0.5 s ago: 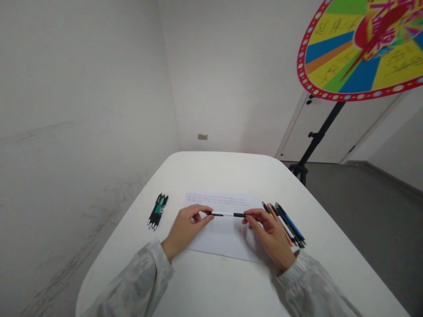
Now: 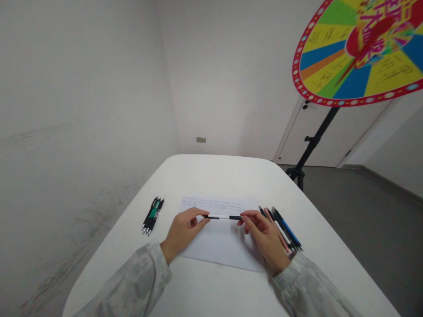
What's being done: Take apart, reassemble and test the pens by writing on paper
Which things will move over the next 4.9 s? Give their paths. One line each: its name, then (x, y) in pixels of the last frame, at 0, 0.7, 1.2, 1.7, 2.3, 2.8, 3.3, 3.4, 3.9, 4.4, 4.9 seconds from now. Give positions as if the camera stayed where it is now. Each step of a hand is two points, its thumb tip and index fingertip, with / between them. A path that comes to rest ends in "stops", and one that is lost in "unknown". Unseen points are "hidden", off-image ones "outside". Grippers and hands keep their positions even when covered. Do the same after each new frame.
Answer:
right hand: (242, 217)/(240, 216) (241, 218)/(238, 226) (241, 220)/(238, 216) (241, 219)/(238, 221) (241, 221)/(239, 222) (241, 221)/(238, 222) (240, 220)/(238, 227) (240, 221)/(237, 224) (241, 220)/(238, 224) (240, 223)/(237, 218) (240, 222)/(237, 220)

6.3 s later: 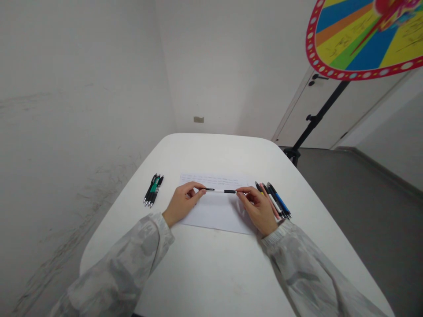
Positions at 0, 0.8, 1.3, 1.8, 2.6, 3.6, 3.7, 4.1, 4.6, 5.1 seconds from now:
white pen barrel with black grip: (219, 190) (215, 183) (215, 183) (217, 187) (219, 191) (201, 190) (200, 191) (199, 191) (199, 187) (199, 187)
thin ink refill: hidden hidden hidden (238, 187) (238, 192) (233, 192) (233, 193) (228, 196) (223, 200) (223, 201)
left hand: (205, 191)/(205, 190) (202, 186)/(201, 186) (202, 187)/(201, 186) (204, 190)/(203, 190) (204, 191)/(204, 191) (191, 199)/(186, 201) (191, 199)/(186, 202) (194, 198)/(188, 204) (206, 204)/(207, 202) (206, 205)/(207, 205)
right hand: (238, 193)/(236, 192) (229, 201)/(231, 202) (229, 203)/(226, 201) (243, 192)/(242, 190) (242, 193)/(240, 196) unknown

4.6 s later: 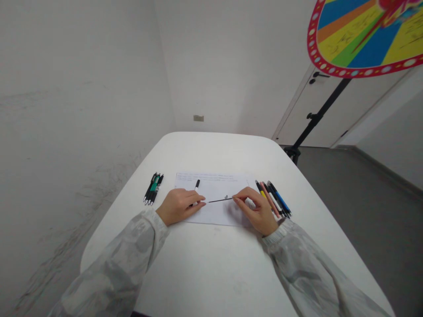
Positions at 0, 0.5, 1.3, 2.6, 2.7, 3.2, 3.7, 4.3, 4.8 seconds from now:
thin ink refill: (221, 200) (221, 200) (221, 198) (205, 192) (204, 192) (205, 193) stops
left hand: (204, 204)/(205, 202) (204, 205)/(205, 204) (203, 201)/(205, 201) (205, 206)/(201, 210) (206, 207)/(202, 212) (208, 207)/(201, 210) (189, 186)/(188, 188) (190, 188)/(189, 187) (203, 197)/(206, 189)
right hand: (235, 198)/(235, 202) (236, 199)/(235, 201) (235, 198)/(232, 198) (221, 204)/(222, 207) (220, 205)/(222, 208) (221, 205)/(223, 207) (240, 198)/(231, 191) (239, 200)/(229, 191) (226, 208)/(221, 196)

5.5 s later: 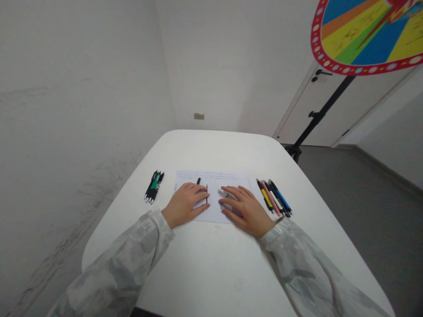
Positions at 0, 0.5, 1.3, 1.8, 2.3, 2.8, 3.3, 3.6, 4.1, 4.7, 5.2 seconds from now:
thin ink refill: (207, 195) (207, 195) (203, 192) (202, 192) (207, 194) (208, 196) (210, 194) (209, 193) (216, 190) (217, 193) (218, 193)
small pen spring: (221, 204) (221, 208) (219, 211) (219, 212) (220, 210) (227, 197) (231, 193) stops
left hand: (209, 205)/(211, 197) (207, 204)/(211, 198) (203, 203)/(204, 202) (202, 201)/(200, 198) (199, 199)/(199, 200) (199, 199)/(198, 200) (200, 198)/(198, 198) (198, 195)/(198, 197) (199, 193)/(207, 189) stops
right hand: (224, 210)/(219, 203) (224, 210)/(219, 206) (225, 210)/(222, 210) (225, 210)/(222, 211) (226, 208)/(222, 208) (232, 201)/(227, 201) (237, 196)/(232, 194) stops

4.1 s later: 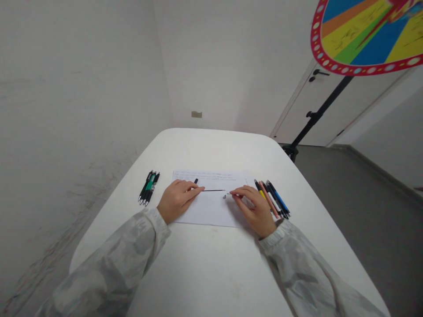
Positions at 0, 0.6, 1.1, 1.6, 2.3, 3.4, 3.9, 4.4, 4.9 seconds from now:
white pen barrel with black grip: (196, 182) (196, 182) (196, 182) (196, 182) (196, 182) (196, 182) (190, 190) (193, 189) (195, 186)
thin ink refill: (213, 190) (215, 193) (216, 193) (218, 198) (218, 197) (218, 195) (218, 195) (222, 192) (230, 188)
left hand: (197, 192)/(204, 189) (197, 193)/(204, 191) (198, 194)/(205, 192) (202, 199)/(208, 196) (200, 198)/(209, 195) (192, 188)/(191, 186) (192, 191)/(187, 188) (193, 190)/(192, 190) (195, 189)/(196, 187)
right hand: (235, 196)/(230, 194) (235, 197)/(231, 195) (234, 197)/(230, 195) (229, 201)/(225, 199) (233, 199)/(230, 198) (234, 197)/(233, 198) (234, 197)/(233, 197) (239, 194)/(237, 196) (246, 192)/(244, 194)

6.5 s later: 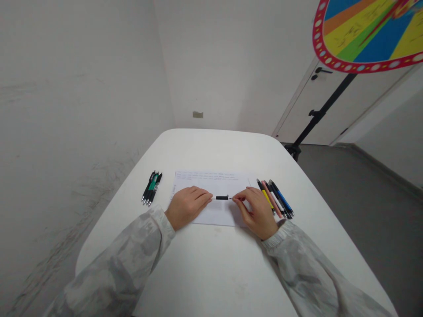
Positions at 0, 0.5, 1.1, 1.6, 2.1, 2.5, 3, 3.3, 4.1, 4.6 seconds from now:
right hand: (236, 198)/(235, 202) (235, 199)/(234, 202) (235, 198)/(233, 200) (231, 202)/(228, 191) (231, 200)/(228, 199) (234, 198)/(233, 200) (238, 195)/(233, 199) (239, 195)/(234, 196) (232, 201)/(231, 199) (231, 202)/(230, 200)

